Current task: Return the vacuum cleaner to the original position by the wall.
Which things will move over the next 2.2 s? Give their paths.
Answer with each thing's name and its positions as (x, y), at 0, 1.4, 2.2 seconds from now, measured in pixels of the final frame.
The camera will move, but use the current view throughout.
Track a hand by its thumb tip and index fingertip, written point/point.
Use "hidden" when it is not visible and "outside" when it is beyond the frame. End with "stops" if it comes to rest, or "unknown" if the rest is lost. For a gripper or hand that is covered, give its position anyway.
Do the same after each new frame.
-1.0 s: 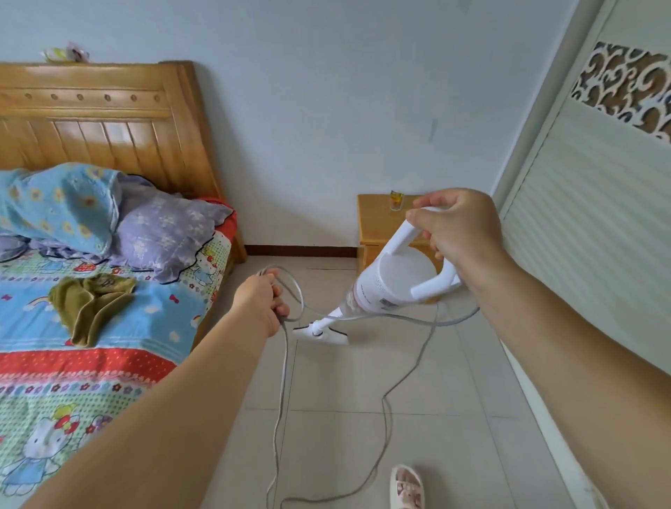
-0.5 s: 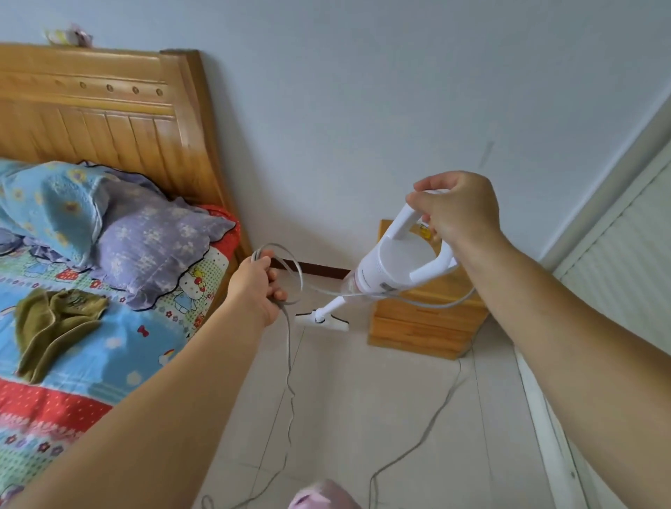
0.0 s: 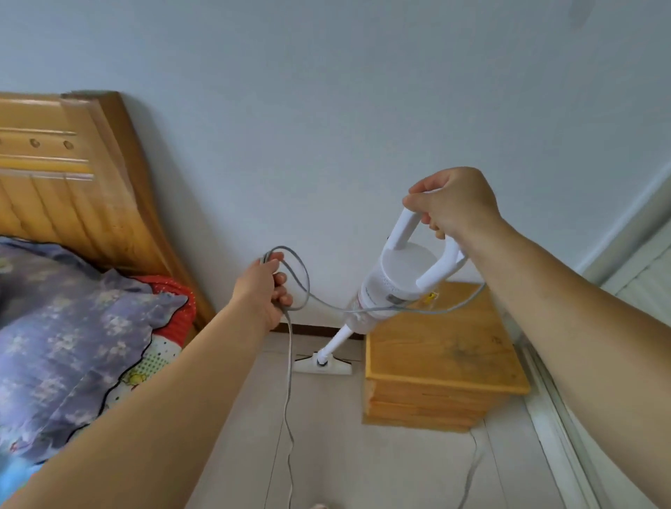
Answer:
white stick vacuum cleaner: (386, 291) (361, 181) (345, 191)
grey power cord: (288, 312) (328, 199) (317, 201)
left hand: (273, 265)/(286, 258) (330, 174)/(336, 169) (318, 177)/(322, 171)
right hand: (407, 197)/(406, 193) (366, 109)/(363, 113) (348, 104)/(347, 125)

